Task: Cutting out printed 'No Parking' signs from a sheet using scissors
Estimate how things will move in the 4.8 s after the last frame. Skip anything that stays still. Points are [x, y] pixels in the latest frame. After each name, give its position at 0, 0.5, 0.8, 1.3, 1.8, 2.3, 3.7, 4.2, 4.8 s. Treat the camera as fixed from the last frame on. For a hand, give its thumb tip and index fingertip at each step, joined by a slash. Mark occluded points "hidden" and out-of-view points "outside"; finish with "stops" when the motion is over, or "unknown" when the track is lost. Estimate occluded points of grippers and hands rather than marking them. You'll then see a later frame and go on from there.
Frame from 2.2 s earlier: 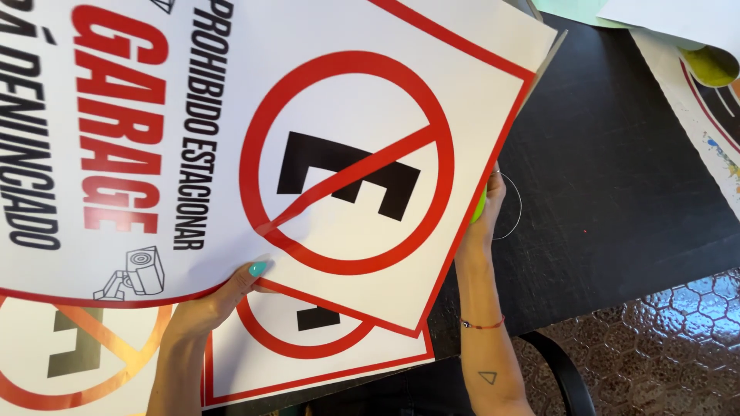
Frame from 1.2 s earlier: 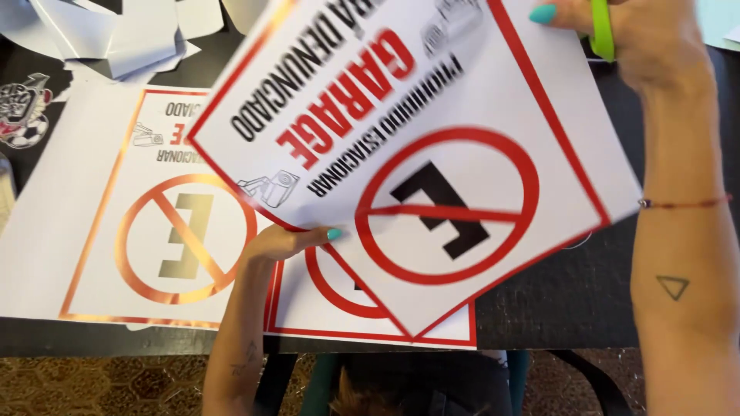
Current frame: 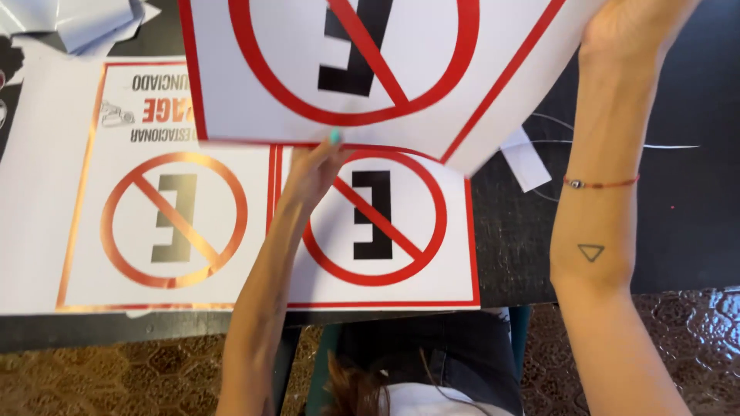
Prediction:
red and white No Parking sign: [370, 35] [315, 48] [261, 57] [268, 40] [274, 41] stops
green-handled scissors: [631, 10] [625, 22] [460, 166] [435, 132] [440, 129] stops
left hand: [341, 136]/[328, 144] [336, 134]/[332, 122] [300, 89]/[293, 75] [306, 60]/[300, 52] [311, 62]/[307, 54] [310, 63]/[305, 52] [309, 73]/[294, 49] stops

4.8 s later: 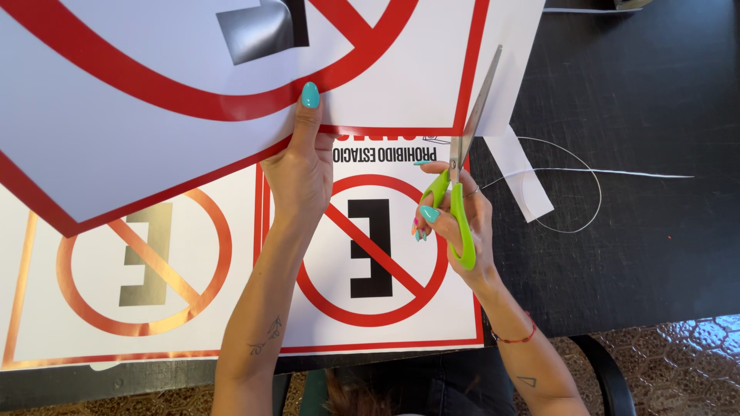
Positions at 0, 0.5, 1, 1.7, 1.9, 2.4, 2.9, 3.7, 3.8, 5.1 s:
left hand: [309, 102]/[289, 75] [307, 102]/[289, 72] [310, 106]/[292, 76] [307, 105]/[290, 75] [308, 104]/[287, 74] [308, 105]/[291, 78] [309, 112]/[294, 85] [307, 106]/[290, 75] [305, 104]/[291, 74] [313, 111]/[302, 84]
right hand: [432, 215]/[424, 169] [431, 216]/[424, 170] [430, 215]/[425, 169] [429, 215]/[424, 170] [430, 217]/[425, 172] [428, 213]/[424, 176] [428, 208]/[425, 182] [423, 206]/[424, 188] stops

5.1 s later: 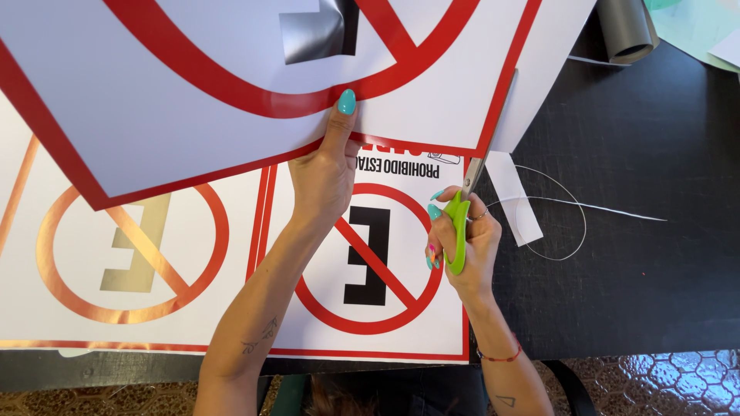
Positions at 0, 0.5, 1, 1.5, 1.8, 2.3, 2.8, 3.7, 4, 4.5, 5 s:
red and white No Parking sign: [301, 67] [315, 60] [317, 61] [322, 64] [324, 64] [323, 63] [324, 63] [321, 40] [341, 44] [376, 61] [381, 57]
green-handled scissors: [471, 181] [496, 151] [498, 154] [498, 157] [497, 157] [494, 156] [494, 157] [532, 155] [534, 144] [546, 145] [547, 146]
left hand: [342, 114]/[335, 87] [347, 114]/[340, 90] [351, 118]/[346, 94] [358, 120]/[353, 97] [357, 122]/[353, 100] [358, 122]/[353, 98] [358, 118]/[353, 93] [346, 124]/[346, 102] [367, 131]/[366, 111] [393, 145]/[397, 132] [397, 142]/[401, 129]
right hand: [432, 215]/[437, 202] [452, 188]/[453, 169] [448, 189]/[450, 175] [451, 188]/[454, 175] [450, 188]/[454, 176] [448, 189]/[454, 175] [447, 189]/[453, 179] [507, 205]/[492, 153] [493, 184]/[497, 146] [494, 181]/[505, 155] [496, 179]/[503, 162]

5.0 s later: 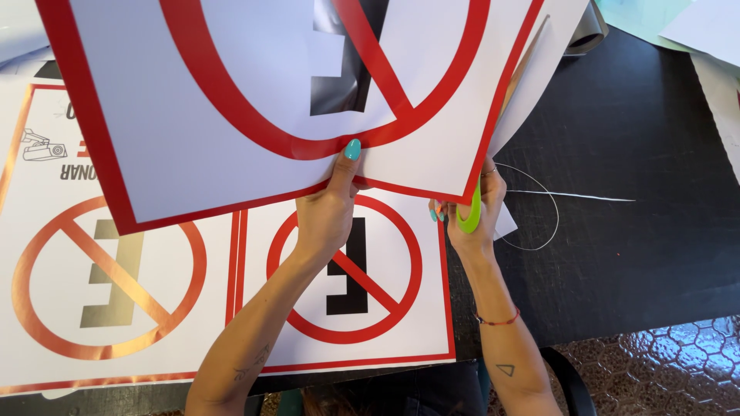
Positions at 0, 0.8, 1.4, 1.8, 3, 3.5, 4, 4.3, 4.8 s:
red and white No Parking sign: [321, 75] [322, 75] [326, 74] [341, 71] [364, 74] [363, 73] [342, 95] [321, 164] [312, 190]
green-handled scissors: [488, 144] [490, 148] [490, 149] [516, 143] [532, 134] [530, 133] [513, 160] [487, 205] [476, 222]
left hand: [348, 154]/[352, 141] [348, 157]/[351, 144] [349, 156]/[353, 141] [359, 164]/[364, 148] [377, 164]/[381, 147] [377, 166]/[381, 151] [350, 225]/[353, 207] [345, 284]/[353, 290] [342, 309]/[345, 301]
right hand: [445, 180]/[450, 163] [445, 183]/[454, 164] [443, 188]/[454, 167] [471, 172]/[478, 154] [485, 153]/[481, 147] [482, 155]/[483, 150] [470, 181]/[471, 172] [456, 231]/[453, 214] [445, 246]/[443, 228]

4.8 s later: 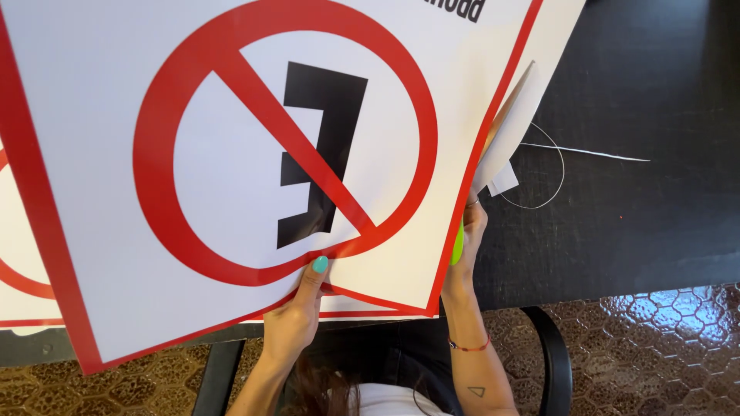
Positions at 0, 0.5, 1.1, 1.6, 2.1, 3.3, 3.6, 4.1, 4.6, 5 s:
red and white No Parking sign: [289, 127] [293, 123] [292, 123] [292, 119] [295, 119] [295, 114] [309, 117] [314, 120] [312, 120] [317, 116]
green-handled scissors: [476, 173] [477, 171] [476, 172] [482, 168] [498, 156] [495, 152] [522, 133] [527, 136] [526, 138] [540, 125]
left hand: [320, 262]/[325, 254] [323, 260]/[322, 245] [321, 261]/[322, 246] [320, 265]/[322, 248] [320, 271]/[321, 257] [320, 269]/[316, 246] [324, 276]/[323, 259] [329, 274]/[332, 273] [325, 277]/[324, 261] [327, 282]/[325, 261]
right hand: [439, 199]/[438, 179] [440, 201]/[442, 182] [434, 203]/[441, 182] [439, 196]/[444, 173] [453, 186]/[458, 161] [448, 183]/[455, 160] [466, 167]/[478, 141] [473, 171]/[483, 142] [470, 169]/[481, 143] [487, 150]/[495, 125]

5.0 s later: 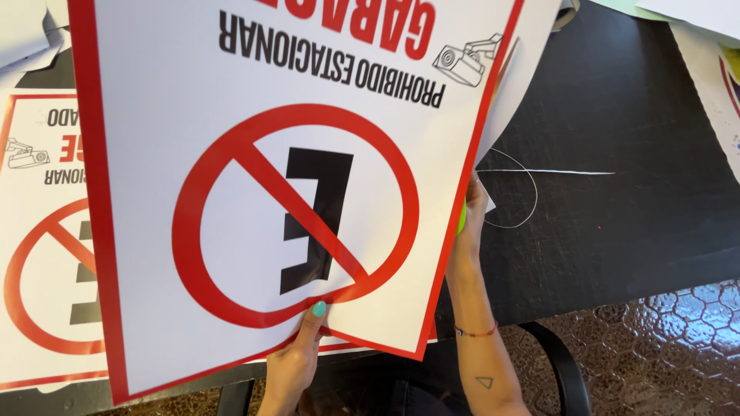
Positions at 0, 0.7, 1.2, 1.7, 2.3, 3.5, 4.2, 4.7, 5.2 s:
red and white No Parking sign: [301, 164] [298, 170] [300, 169] [300, 168] [313, 164] [325, 163] [327, 164] [328, 163] [339, 164]
green-handled scissors: [479, 150] [474, 147] [477, 146] [475, 146] [500, 123] [513, 119] [505, 148] [504, 153] [512, 149]
right hand: [439, 175]/[445, 155] [434, 176]/[439, 157] [435, 180]/[443, 160] [433, 179]/[441, 159] [456, 156]/[466, 134] [469, 142]/[481, 121] [472, 142]/[481, 124] [471, 139]/[480, 120] [489, 131]/[502, 112]

